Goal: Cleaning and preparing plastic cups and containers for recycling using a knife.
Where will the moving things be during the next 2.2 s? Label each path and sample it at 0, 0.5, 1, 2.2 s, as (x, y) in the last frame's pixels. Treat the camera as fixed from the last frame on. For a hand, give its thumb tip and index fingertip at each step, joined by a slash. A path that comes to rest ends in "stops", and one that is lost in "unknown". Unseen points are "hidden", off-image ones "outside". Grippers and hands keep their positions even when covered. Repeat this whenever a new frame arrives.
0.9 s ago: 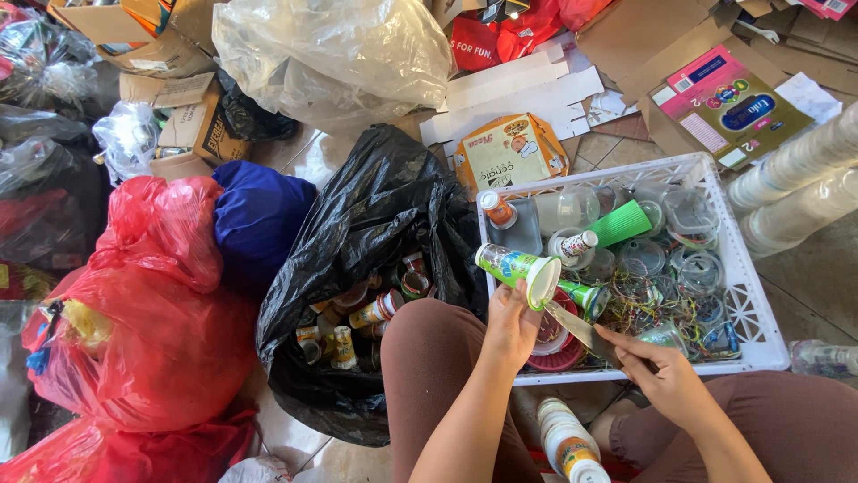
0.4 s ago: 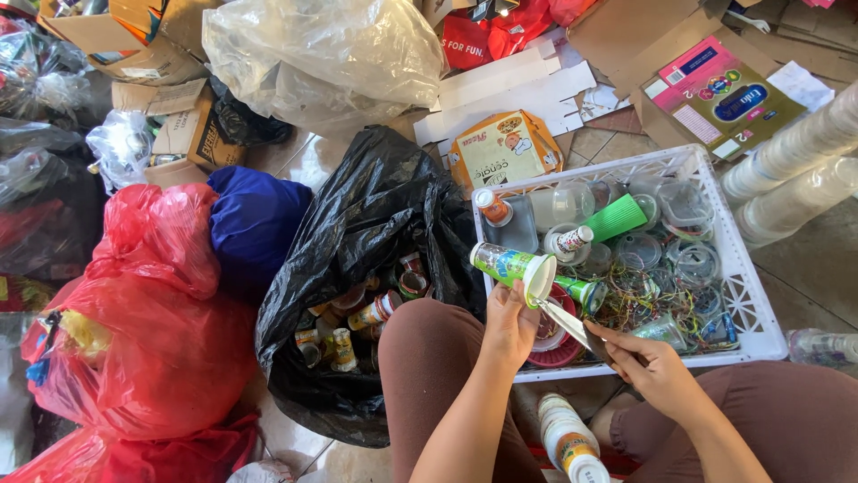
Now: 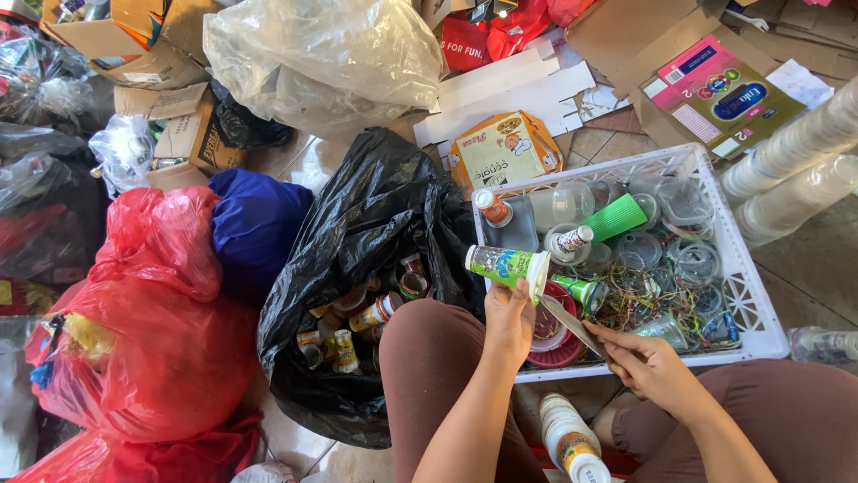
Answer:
green printed plastic cup: (507, 267) (504, 262) (565, 289) (553, 276)
kitchen knife: (582, 333) (614, 359) (635, 342) (683, 305)
left hand: (522, 284)/(520, 270) (517, 276)/(516, 266) (564, 297)/(573, 295) (556, 295)/(537, 265)
right hand: (611, 349)/(589, 326) (607, 341)/(585, 320) (598, 353)/(603, 305) (645, 308)/(673, 285)

